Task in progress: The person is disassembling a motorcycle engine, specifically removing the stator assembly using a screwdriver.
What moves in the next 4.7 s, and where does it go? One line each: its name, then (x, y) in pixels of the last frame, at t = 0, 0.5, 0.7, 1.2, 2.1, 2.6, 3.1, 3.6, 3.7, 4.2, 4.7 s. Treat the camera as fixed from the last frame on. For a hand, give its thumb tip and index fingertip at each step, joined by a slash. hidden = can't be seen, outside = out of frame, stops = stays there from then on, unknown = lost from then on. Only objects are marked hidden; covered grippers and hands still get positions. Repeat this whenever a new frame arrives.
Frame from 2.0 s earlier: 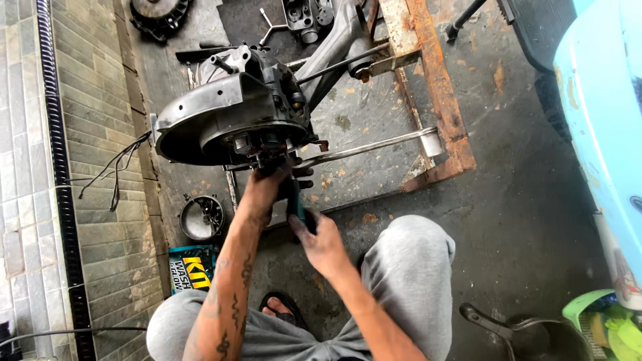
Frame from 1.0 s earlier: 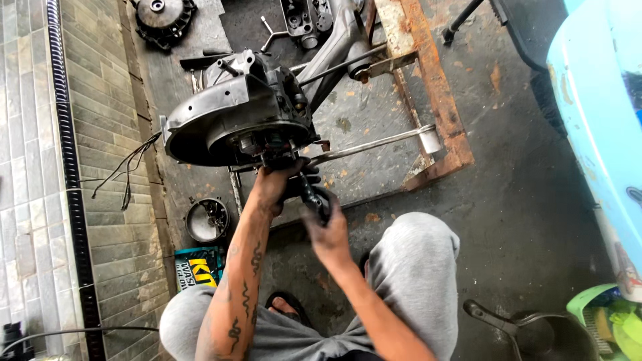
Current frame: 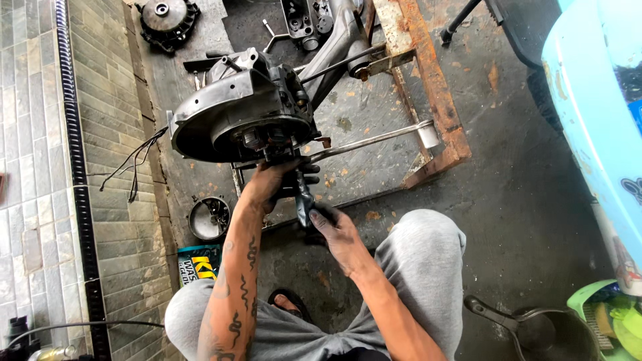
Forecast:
left hand: (310, 156)/(308, 157) (309, 175)/(303, 174) (303, 177)/(295, 171) (311, 177)/(309, 171) (308, 163)/(300, 155) (292, 154)/(291, 147) (291, 152)/(292, 151) (291, 148)/(290, 143) stops
right hand: (305, 212)/(301, 214) (308, 215)/(314, 207) (308, 211)/(302, 209) (307, 216)/(305, 211) (312, 215)/(316, 202) (306, 217)/(310, 199) (310, 208)/(301, 200) (319, 205)/(310, 202) (313, 213)/(314, 201) (318, 210)/(309, 202) (318, 209)/(308, 202)

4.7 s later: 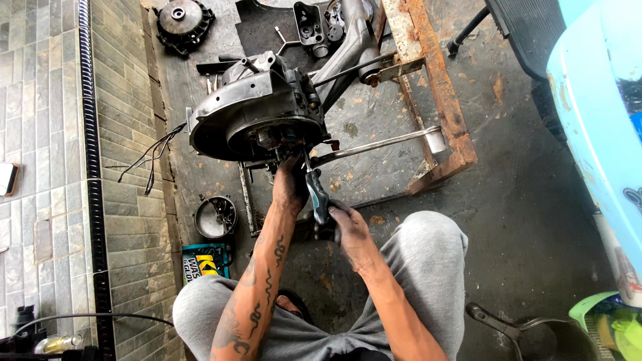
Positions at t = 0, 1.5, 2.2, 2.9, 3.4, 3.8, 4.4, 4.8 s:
right hand: (326, 209)/(316, 201) (324, 207)/(314, 208) (315, 215)/(319, 203) (322, 206)/(324, 196) (311, 214)/(318, 196) (324, 209)/(320, 200) (318, 210)/(321, 197) (326, 210)/(321, 200)

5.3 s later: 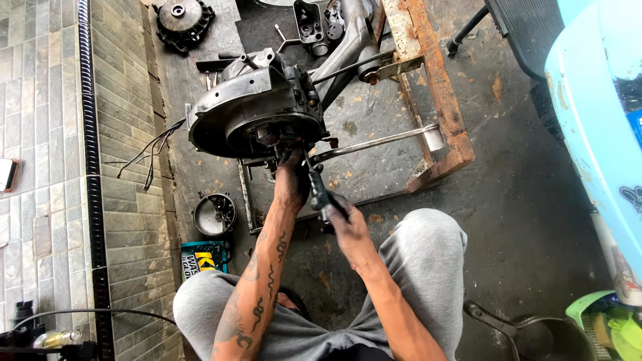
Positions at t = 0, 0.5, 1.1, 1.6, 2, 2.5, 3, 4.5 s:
right hand: (328, 208)/(326, 195) (323, 209)/(322, 197) (316, 211)/(319, 198) (316, 206)/(321, 192) (318, 204)/(313, 206) (319, 210)/(314, 216) (320, 206)/(317, 211) (324, 202)/(331, 188)

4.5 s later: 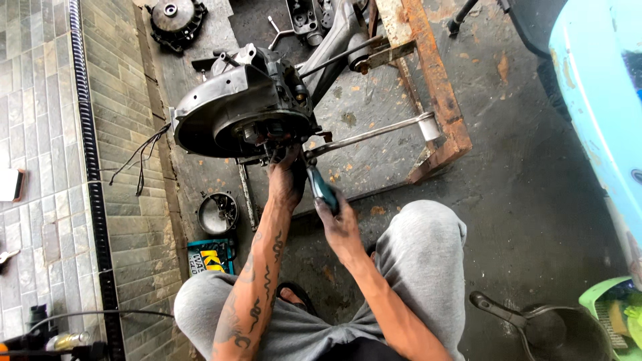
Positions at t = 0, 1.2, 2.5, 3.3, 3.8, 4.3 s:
teal and black screwdriver: (320, 187) (304, 188) (299, 201) (295, 193) (291, 194) (287, 194)
right hand: (315, 201)/(323, 185) (299, 207)/(306, 191) (304, 218)/(299, 212) (294, 217)/(294, 204) (286, 214)/(295, 206) (277, 209)/(289, 209)

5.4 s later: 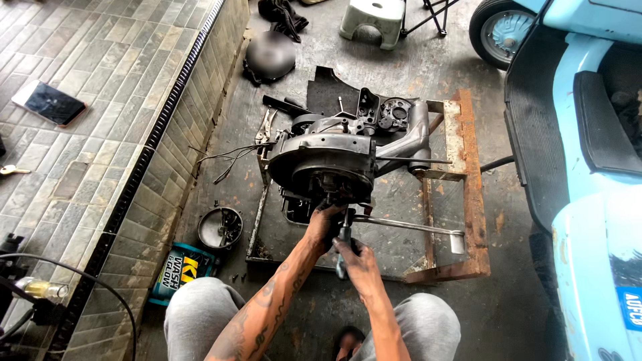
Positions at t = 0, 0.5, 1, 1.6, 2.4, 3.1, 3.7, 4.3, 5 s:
teal and black screwdriver: (344, 239) (348, 238) (340, 263) (268, 305) (266, 309) (288, 205) (307, 196) (308, 198) (304, 203)
left hand: (346, 206)/(343, 204) (344, 204)/(344, 197) (337, 220)/(336, 217) (267, 269)/(270, 273) (234, 294)/(227, 294) (297, 201)/(296, 212) (321, 189)/(312, 177) (320, 190)/(305, 176) (318, 193)/(309, 183)
right hand: (336, 241)/(333, 249) (337, 243)/(336, 250) (329, 272)/(332, 275) (265, 319)/(277, 319) (263, 322)/(276, 321) (333, 216)/(355, 209) (334, 193)/(346, 179) (348, 194)/(349, 186) (336, 188)/(346, 186)

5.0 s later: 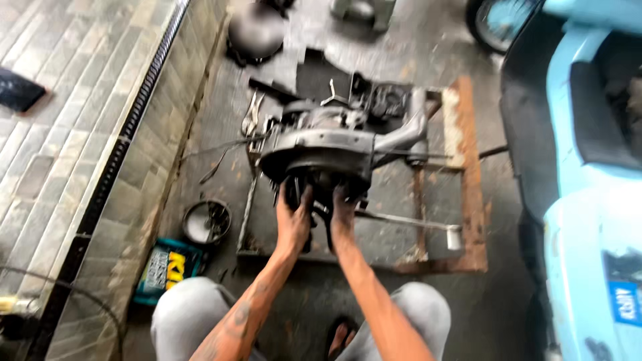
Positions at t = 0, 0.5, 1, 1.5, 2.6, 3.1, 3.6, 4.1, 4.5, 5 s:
teal and black screwdriver: (297, 199) (298, 193) (301, 196) (301, 206) (297, 184) (300, 189) (313, 216) (280, 236) (288, 250) (284, 252)
black stator assembly with wires: (321, 187) (324, 183) (324, 187) (323, 199) (346, 240) (341, 253) (332, 280) (327, 279) (330, 283) (322, 276)
left hand: (311, 189)/(301, 177) (311, 184)/(306, 175) (310, 195)/(304, 175) (311, 204)/(297, 186) (306, 185)/(308, 170) (314, 185)/(313, 183) (322, 218)/(307, 221) (294, 242)/(290, 241) (297, 252)/(293, 253) (288, 254)/(288, 253)
right hand: (330, 183)/(340, 179) (342, 178)/(349, 179) (342, 179)/(357, 186) (342, 204)/(338, 194) (364, 239)/(342, 229) (359, 251)/(343, 243) (347, 274)/(337, 272) (334, 267)/(337, 278) (340, 262)/(354, 277) (326, 256)/(334, 271)

